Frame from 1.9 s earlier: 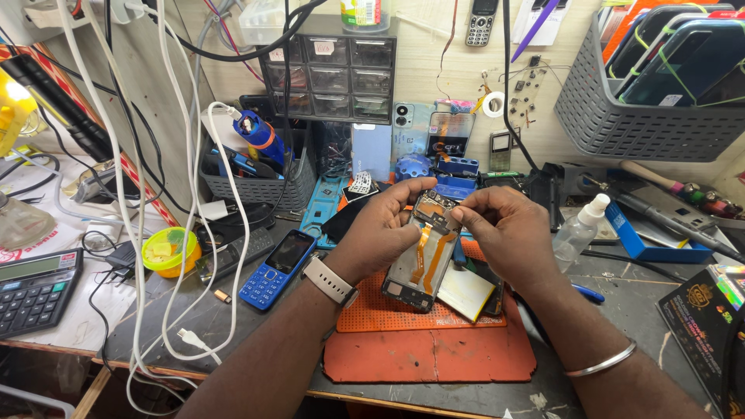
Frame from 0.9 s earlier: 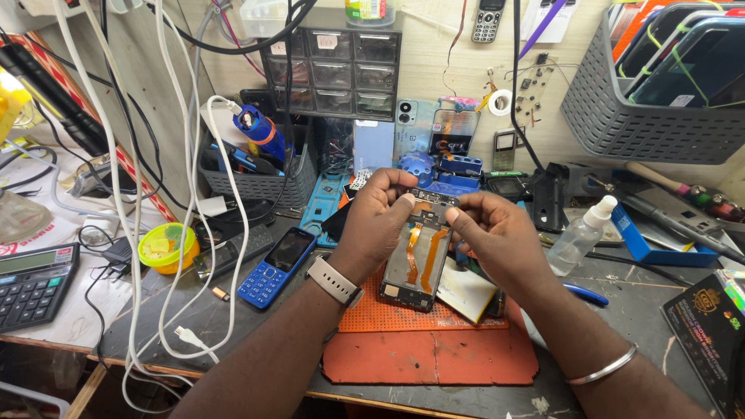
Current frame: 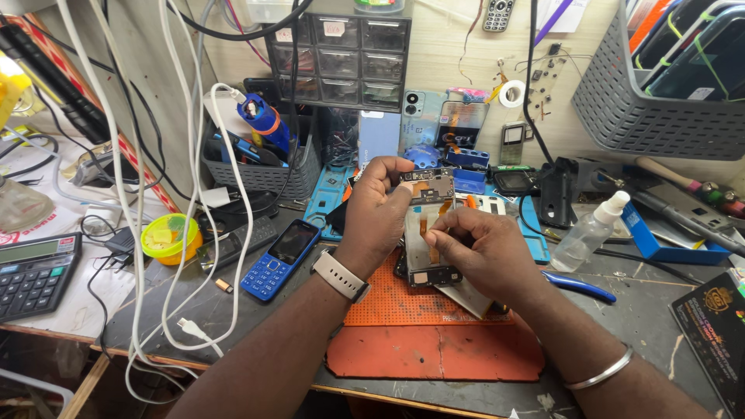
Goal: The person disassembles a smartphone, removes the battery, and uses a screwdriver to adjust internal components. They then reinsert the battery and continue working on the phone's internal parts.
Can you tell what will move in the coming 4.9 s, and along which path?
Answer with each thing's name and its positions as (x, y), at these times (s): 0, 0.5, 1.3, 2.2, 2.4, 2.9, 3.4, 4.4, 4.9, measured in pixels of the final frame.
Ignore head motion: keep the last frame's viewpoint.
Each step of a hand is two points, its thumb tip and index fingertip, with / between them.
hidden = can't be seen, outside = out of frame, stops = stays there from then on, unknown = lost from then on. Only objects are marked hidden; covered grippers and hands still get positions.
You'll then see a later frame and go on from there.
opened smartphone chassis: (430, 228) (433, 228) (441, 231) stops
left hand: (409, 185)/(411, 167) (413, 189)/(418, 166) (424, 196)/(431, 171) (432, 199)/(434, 174) (432, 201)/(435, 174) (433, 205)/(441, 175) (428, 202)/(435, 176) (425, 199)/(435, 173) (427, 200)/(442, 180)
right hand: (431, 238)/(435, 240) (457, 210)/(453, 193) (467, 207)/(461, 201) stops

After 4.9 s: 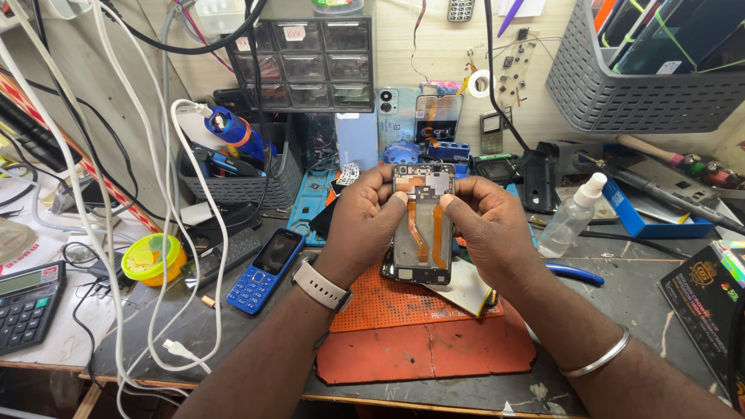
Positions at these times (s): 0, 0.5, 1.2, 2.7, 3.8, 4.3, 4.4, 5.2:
opened smartphone chassis: (423, 223) (368, 191) (374, 191) (423, 182) (444, 193) (448, 198) stops
silver phone battery with yellow edges: (466, 287) (449, 281) (483, 249) (423, 192) (440, 209) (443, 215) stops
left hand: (404, 198)/(418, 175) (331, 171)/(317, 152) (356, 185)/(331, 146) (406, 188)/(418, 168) (423, 205)/(431, 179) (426, 212)/(437, 184) stops
right hand: (446, 201)/(439, 199) (438, 311)/(453, 257) (500, 253)/(509, 252) (434, 206)/(436, 195) (465, 181)/(455, 174) (468, 186)/(454, 179) stops

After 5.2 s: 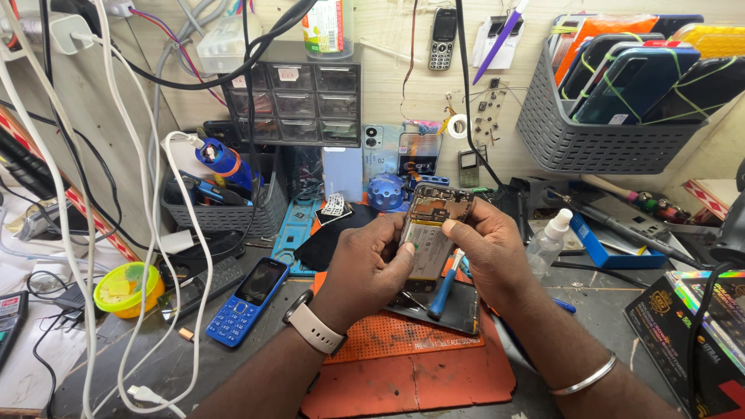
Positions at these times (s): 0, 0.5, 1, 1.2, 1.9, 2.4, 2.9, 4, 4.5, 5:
opened smartphone chassis: (431, 237) (437, 242) (436, 243) (437, 243) (439, 242) (441, 246) (440, 250) stops
silver phone battery with yellow edges: (427, 251) (432, 255) (431, 256) (433, 257) (434, 258) (435, 260) (438, 261) (434, 259) (435, 262) (433, 269)
left hand: (410, 245)/(420, 223) (416, 254)/(423, 224) (415, 253)/(426, 223) (416, 255)/(426, 224) (423, 258)/(432, 228) (423, 259)/(430, 230) (424, 258)/(433, 230) (422, 258)/(431, 231) (426, 261)/(428, 245) (421, 250)/(426, 235)
right hand: (448, 228)/(432, 214) (446, 223)/(438, 213) (443, 227)/(438, 215) (443, 225)/(442, 210) (448, 227)/(455, 189) (439, 229)/(450, 191) (439, 229)/(439, 208) (448, 229)/(441, 213) (442, 230)/(445, 208) (439, 234)/(442, 207)

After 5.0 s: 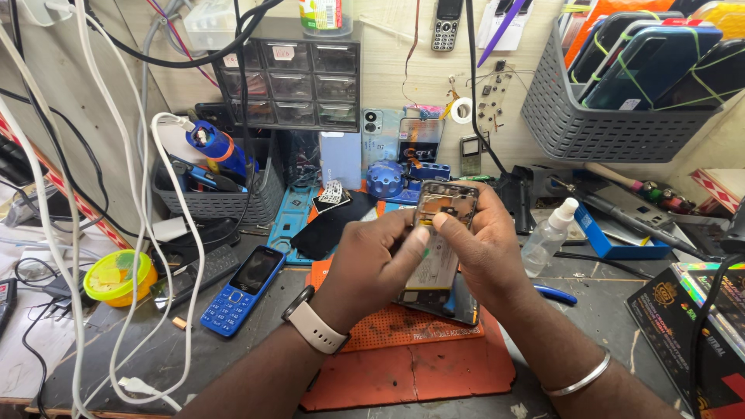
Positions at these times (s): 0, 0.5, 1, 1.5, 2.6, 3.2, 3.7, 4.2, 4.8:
opened smartphone chassis: (438, 240) (423, 247) (432, 246) (424, 251) (327, 198) (357, 219) (364, 234) (369, 234) (370, 237)
silver phone battery with yellow edges: (434, 257) (420, 264) (430, 267) (423, 271) (330, 204) (357, 223) (364, 240) (369, 241) (370, 243)
left hand: (422, 237)/(427, 222) (407, 222)/(407, 227) (423, 233)/(421, 228) (415, 229)/(410, 228) (301, 173)/(311, 172) (331, 185)/(343, 189) (356, 193)/(362, 195) (350, 196)/(360, 200) (359, 204)/(369, 195)
right hand: (441, 221)/(444, 193) (423, 241)/(434, 180) (431, 232)/(437, 204) (420, 233)/(427, 206) (432, 209)/(435, 197) (396, 243)/(401, 227) (382, 260)/(384, 230) stops

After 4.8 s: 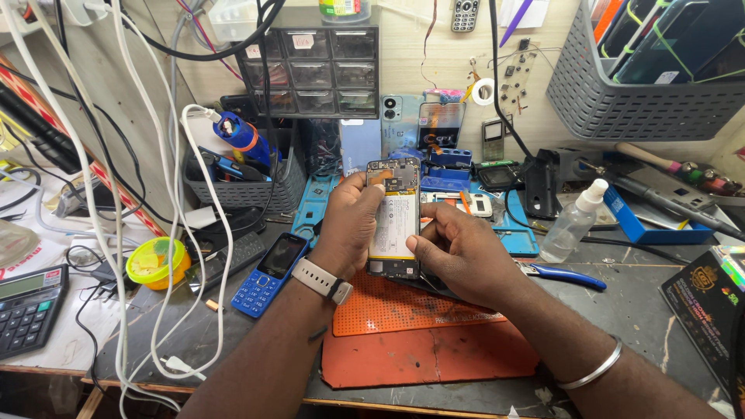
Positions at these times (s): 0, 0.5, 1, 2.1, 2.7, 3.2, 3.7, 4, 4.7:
opened smartphone chassis: (393, 220) (365, 199) (373, 202) (376, 212) (414, 264) (420, 270) (418, 266) (409, 246) (406, 248)
silver phone battery with yellow edges: (393, 226) (366, 203) (376, 206) (377, 215) (413, 268) (418, 274) (416, 272) (406, 253) (404, 254)
metal motherboard cover plate: hidden hidden hidden (464, 211) (442, 227) (440, 234) (439, 228) (426, 207) (421, 208)
left hand: (382, 187)/(392, 178) (344, 170)/(356, 166) (354, 175)/(359, 176) (360, 182)/(365, 186) (414, 221)/(427, 227) (421, 237)/(440, 233) (424, 231)/(438, 230) (406, 208)/(424, 203) (402, 190)/(415, 206)
right hand: (410, 242)/(412, 215) (449, 222)/(450, 201) (435, 228)/(450, 219) (468, 192)/(478, 170) (436, 218)/(436, 208) (431, 220)/(433, 207) (432, 213)/(444, 202) (454, 197)/(445, 203) (447, 206)/(439, 205)

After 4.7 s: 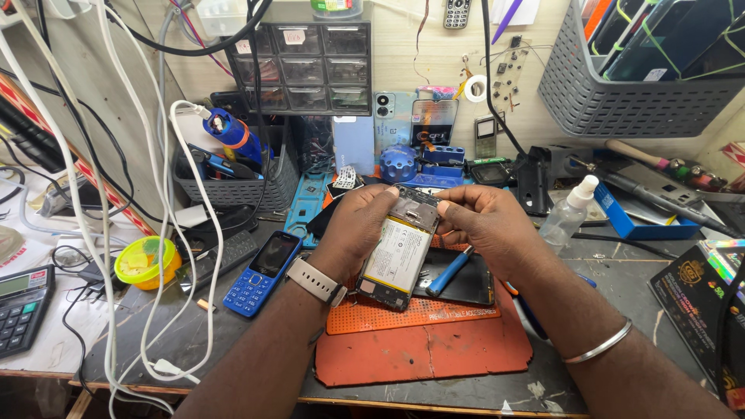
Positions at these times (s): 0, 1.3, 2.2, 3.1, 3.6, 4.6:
opened smartphone chassis: (399, 248) (405, 244) (407, 246) (404, 245) (400, 244) (350, 204)
silver phone battery with yellow edges: (397, 255) (403, 253) (404, 257) (402, 256) (399, 254) (350, 206)
metal motherboard cover plate: (414, 208) (418, 204) (419, 209) (415, 207) (411, 204) (343, 166)
left hand: (395, 190)/(408, 206) (395, 195)/(409, 196) (394, 192)/(402, 203) (397, 193)/(407, 196) (397, 190)/(405, 194) (332, 165)/(336, 154)
right hand: (441, 206)/(432, 205) (447, 204)/(441, 197) (444, 211)/(434, 208) (439, 220)/(427, 197) (440, 205)/(432, 202) (466, 199)/(465, 189)

